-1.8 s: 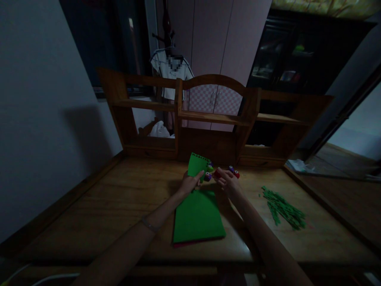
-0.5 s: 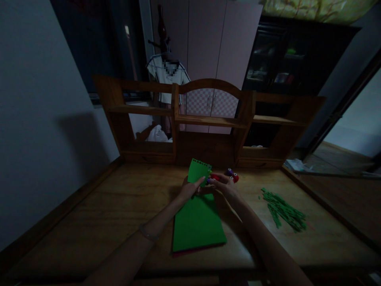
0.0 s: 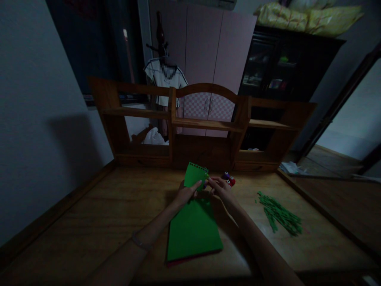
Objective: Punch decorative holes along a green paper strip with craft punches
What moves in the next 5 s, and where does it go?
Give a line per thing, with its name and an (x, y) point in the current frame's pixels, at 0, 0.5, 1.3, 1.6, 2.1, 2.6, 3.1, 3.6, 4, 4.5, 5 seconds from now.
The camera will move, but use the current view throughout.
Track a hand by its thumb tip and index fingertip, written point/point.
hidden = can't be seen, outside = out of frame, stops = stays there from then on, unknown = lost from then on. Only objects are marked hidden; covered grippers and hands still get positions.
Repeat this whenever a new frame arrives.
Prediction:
green paper strip: (195, 178) (195, 177) (196, 178) (196, 178) (196, 177) (199, 178) (201, 181) stops
left hand: (201, 181)/(199, 190) (201, 181)/(197, 192) (202, 180)/(198, 191) (201, 180)/(198, 189) (202, 181)/(197, 193) (202, 183)/(201, 189) (203, 182)/(204, 189) (202, 181)/(204, 186) stops
right hand: (211, 181)/(209, 180) (208, 185)/(208, 182) (213, 180)/(210, 179) (213, 180)/(210, 179) (211, 181)/(208, 180) (207, 186)/(206, 184) (205, 189)/(204, 185) (204, 189)/(204, 186) stops

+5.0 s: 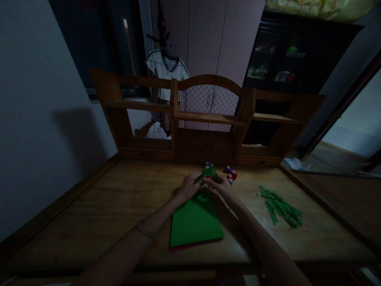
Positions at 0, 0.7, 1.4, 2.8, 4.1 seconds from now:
green paper strip: (205, 176) (204, 172) (204, 171) (198, 168) (202, 169)
red craft punch: (209, 180) (209, 180) (209, 180) (208, 179) (214, 173)
left hand: (205, 177)/(208, 179) (206, 178)/(208, 181) (203, 174)/(205, 178) (198, 170)/(199, 179) (206, 176)/(206, 179)
right hand: (207, 180)/(206, 182) (209, 179)/(210, 185) (206, 181)/(205, 182) (209, 178)/(208, 179) (218, 171)/(214, 172)

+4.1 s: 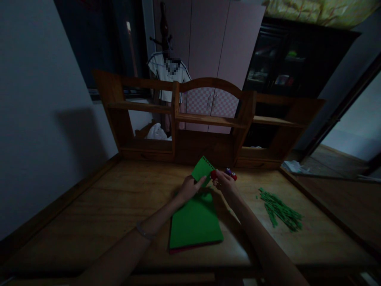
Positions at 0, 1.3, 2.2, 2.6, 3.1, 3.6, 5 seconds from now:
red craft punch: (214, 175) (210, 177) (209, 179) (208, 180) (209, 182) stops
right hand: (218, 172)/(214, 174) (211, 179)/(210, 175) (209, 181)/(208, 178) (209, 182)/(207, 177) (208, 183)/(206, 179) (208, 181)/(206, 180) (208, 181)/(208, 181)

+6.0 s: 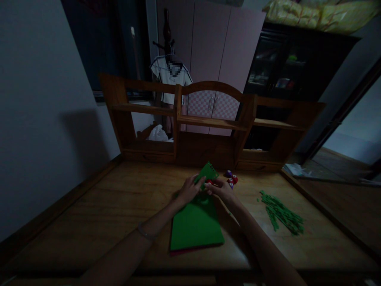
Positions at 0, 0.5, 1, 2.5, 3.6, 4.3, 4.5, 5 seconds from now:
red craft punch: (210, 184) (210, 184) (211, 183) (214, 182) (217, 179) stops
right hand: (208, 186)/(206, 182) (208, 185)/(206, 183) (209, 185)/(207, 184) (214, 178)/(213, 180) (220, 173)/(217, 177) stops

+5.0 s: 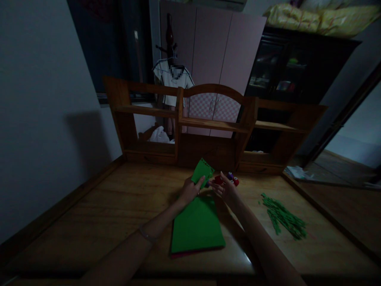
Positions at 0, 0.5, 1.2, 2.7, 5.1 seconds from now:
green paper strip: (202, 172) (201, 172) (201, 172) (210, 176) (215, 193)
red craft punch: (218, 181) (215, 186) hidden (210, 192) (210, 192)
right hand: (221, 174)/(217, 179) (212, 183)/(212, 183) (209, 189)/(208, 189) (214, 183)/(213, 185) unknown

